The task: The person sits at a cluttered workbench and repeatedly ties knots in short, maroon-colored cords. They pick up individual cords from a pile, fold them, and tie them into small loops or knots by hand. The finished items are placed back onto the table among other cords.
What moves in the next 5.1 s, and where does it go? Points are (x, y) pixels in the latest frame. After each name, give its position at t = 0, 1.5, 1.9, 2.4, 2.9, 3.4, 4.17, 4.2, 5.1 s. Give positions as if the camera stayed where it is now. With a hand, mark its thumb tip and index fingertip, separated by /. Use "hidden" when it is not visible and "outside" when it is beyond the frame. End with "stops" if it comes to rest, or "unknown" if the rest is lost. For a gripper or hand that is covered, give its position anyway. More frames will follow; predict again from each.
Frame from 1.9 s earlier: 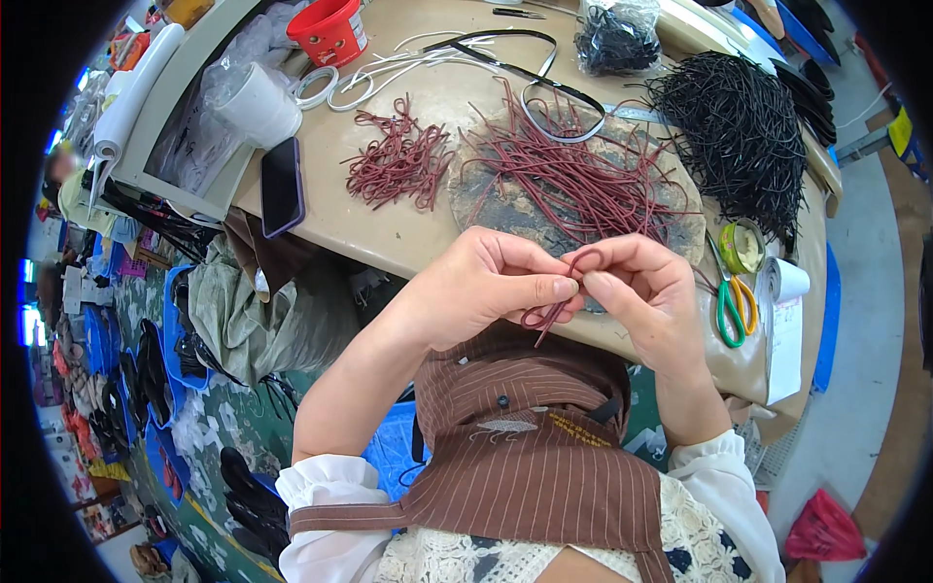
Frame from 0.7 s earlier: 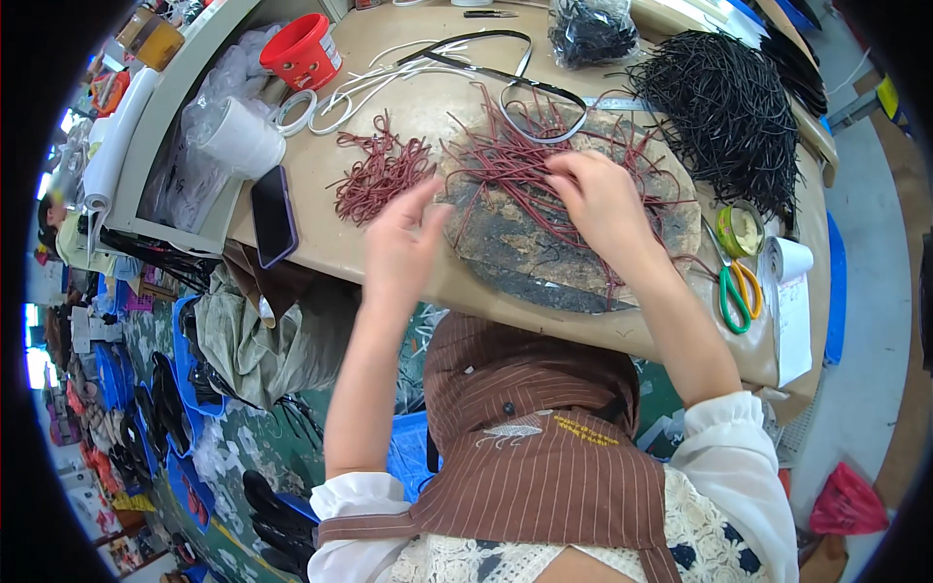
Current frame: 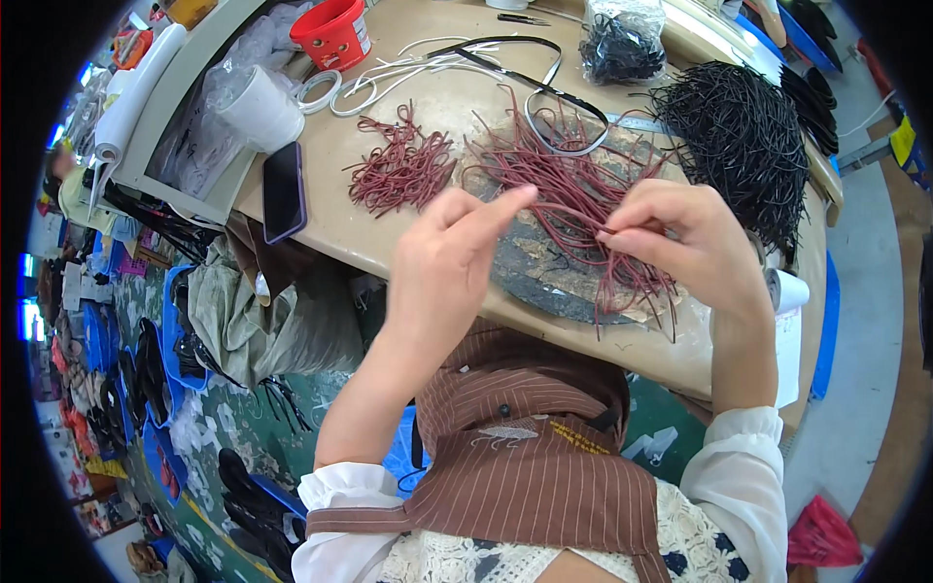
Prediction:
maroon cord: (586, 220) (500, 248) (554, 272) (577, 284) (572, 301) (551, 275) (562, 294) (563, 293) (570, 276)
left hand: (504, 233)/(525, 197) (469, 226)/(487, 214) (551, 278)/(568, 278) (559, 319)/(548, 249) (559, 326)/(524, 218) (541, 290)/(550, 275) (538, 300)/(556, 292) (539, 301)/(556, 291) (546, 267)/(561, 262)
right hand: (620, 237)/(614, 225) (583, 309)/(573, 296) (587, 272)/(582, 258) (642, 277)/(639, 260) (610, 356)/(598, 322) (555, 321)/(567, 308) (570, 311)/(595, 309) (571, 311)/(595, 307) (572, 301)/(587, 285)

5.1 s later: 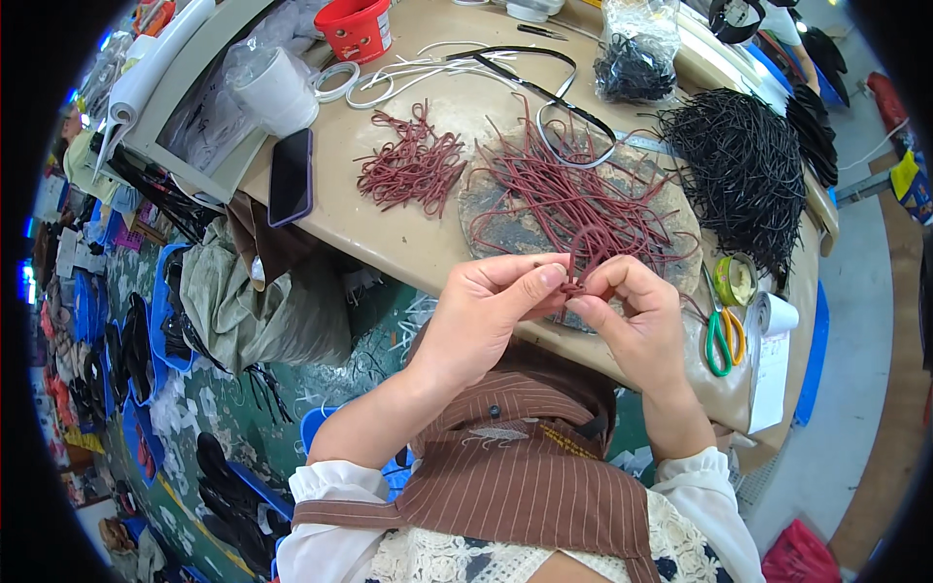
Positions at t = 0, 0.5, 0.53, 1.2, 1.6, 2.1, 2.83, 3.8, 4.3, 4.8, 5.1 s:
maroon cord: (574, 280) (573, 287) (573, 288) (579, 328) (593, 278) (594, 298) (589, 295) hidden hidden hidden hidden
maroon cord: hidden hidden hidden hidden hidden hidden hidden (579, 261) (556, 265) (565, 283) (560, 277)
left hand: (553, 269)/(567, 267) (547, 266)/(556, 260) (546, 266)/(555, 259) (579, 321)/(581, 324) (587, 267)/(595, 269) (589, 285)/(594, 289) (580, 293)/(586, 302) (552, 278)/(555, 245) (550, 264)/(559, 257) (567, 260)/(579, 266) (556, 246)/(568, 244)
right hand: (574, 305)/(590, 291) (593, 312)/(572, 290) (593, 315)/(573, 293) (603, 296)/(596, 296) (632, 264)/(619, 246) (661, 266)/(629, 271) (617, 290)/(606, 277) (603, 267)/(598, 254) (573, 252)/(564, 245) (584, 229)/(581, 196) (566, 246)/(566, 206)

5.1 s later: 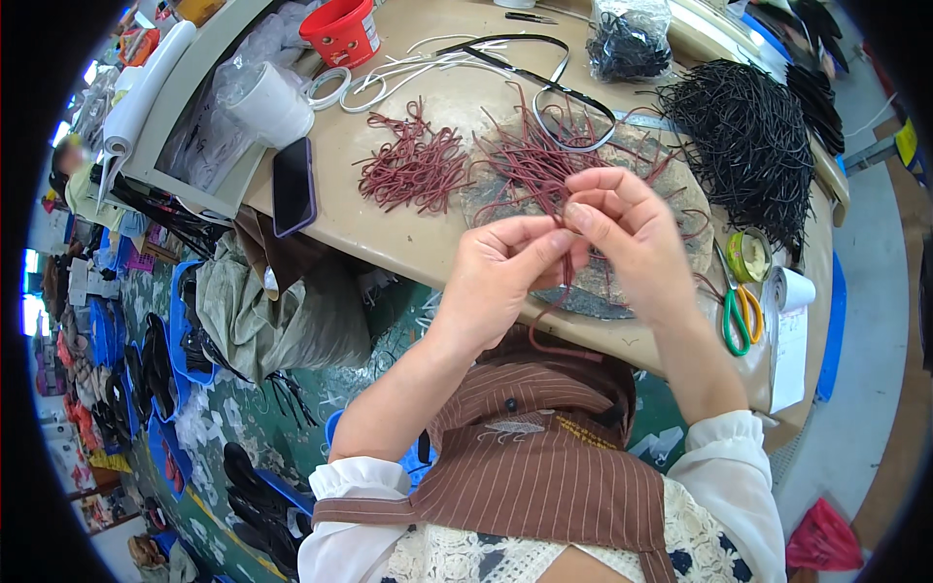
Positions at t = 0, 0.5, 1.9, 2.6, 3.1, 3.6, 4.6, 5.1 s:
maroon cord: (566, 265) (520, 248) (568, 282) (555, 271) (564, 275) (567, 264) (594, 326) (608, 311)
left hand: (559, 234)/(572, 231) (513, 234)/(528, 226) (562, 297)/(540, 219) (539, 267)/(555, 265) (542, 277)/(563, 268) (540, 253)/(568, 256) (564, 280)/(582, 310) (609, 288)/(616, 287)
right hand: (569, 234)/(566, 192) (582, 311)/(567, 292) (606, 330)/(591, 302) (559, 292)/(575, 292) (573, 297)/(595, 286) (570, 280)/(587, 241) (631, 304)/(619, 293) (627, 255)/(620, 247)

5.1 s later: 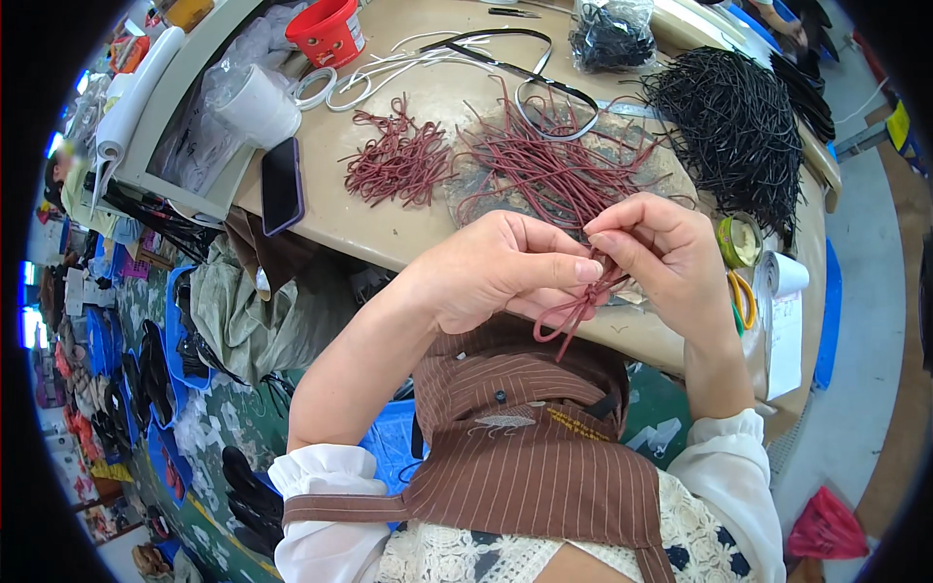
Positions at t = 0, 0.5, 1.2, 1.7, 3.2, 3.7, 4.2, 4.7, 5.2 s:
maroon cord: (589, 294) (584, 263) (591, 287) (586, 281) (569, 285) hidden hidden hidden hidden
maroon cord: hidden hidden hidden hidden hidden hidden (543, 173) (561, 204) (545, 238)
left hand: (588, 270)/(596, 270) (580, 250)/(592, 247) (576, 275)/(586, 269) (575, 262)/(584, 258) (559, 267)/(573, 276) (398, 172)/(397, 159) (508, 200)/(512, 176) (538, 228)/(553, 222) (548, 221)/(563, 216)
right hand: (606, 237)/(598, 229) (627, 247)/(614, 240) (682, 253)/(626, 248) (623, 279)/(614, 251) (603, 259)/(586, 258) (572, 200)/(563, 183) (574, 188)/(559, 173) (573, 204)/(559, 211) (567, 185)/(560, 186)

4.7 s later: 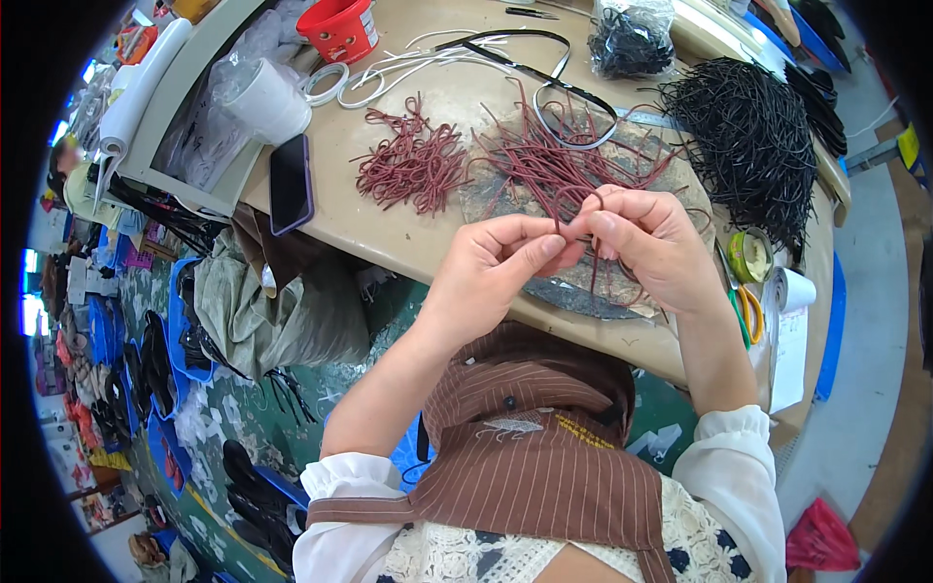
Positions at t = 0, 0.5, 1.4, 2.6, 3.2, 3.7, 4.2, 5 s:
maroon cord: (583, 219) (565, 252) (562, 272) (572, 286) (582, 294) (564, 265) (555, 271) (570, 270)
left hand: (559, 242)/(574, 235) (569, 235)/(584, 229) (569, 246)/(585, 256) (574, 291)/(586, 303) (572, 328)/(529, 195) (552, 282)/(557, 263) (537, 268)/(555, 269) (550, 264)/(567, 265)
right hand: (597, 221)/(581, 227) (591, 200)/(583, 200) (571, 213)/(562, 222) (601, 295)/(609, 283) (592, 300)/(587, 290) (574, 316)/(572, 299) (557, 294)/(581, 290) (569, 287)/(593, 267)

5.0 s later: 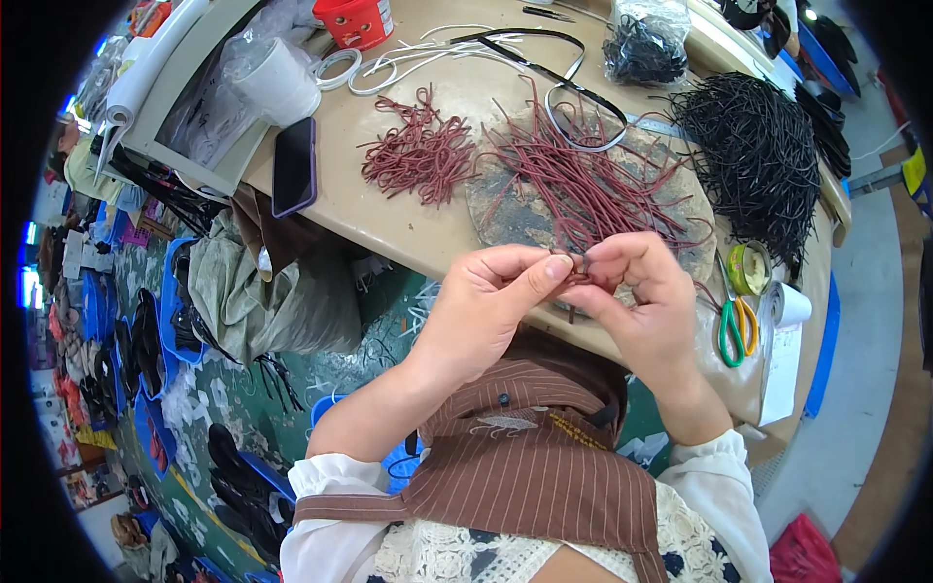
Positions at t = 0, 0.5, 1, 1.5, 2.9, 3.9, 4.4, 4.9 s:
maroon cord: (574, 268) (571, 270) (567, 269) (568, 279) (598, 316) (595, 298) (583, 307) (545, 310)
left hand: (555, 261)/(572, 263) (539, 241)/(548, 250) (537, 254)/(539, 245) (527, 259)/(527, 267) (603, 310)/(603, 312) (536, 277)/(556, 281) (581, 292)/(589, 296) (537, 299)/(546, 305)
right hand: (573, 285)/(598, 266) (592, 271)/(579, 279) (589, 276)/(579, 273) (594, 289)/(590, 297) (641, 296)/(622, 289) (622, 283)/(616, 275) (615, 289)/(603, 285) (586, 298)/(565, 290)

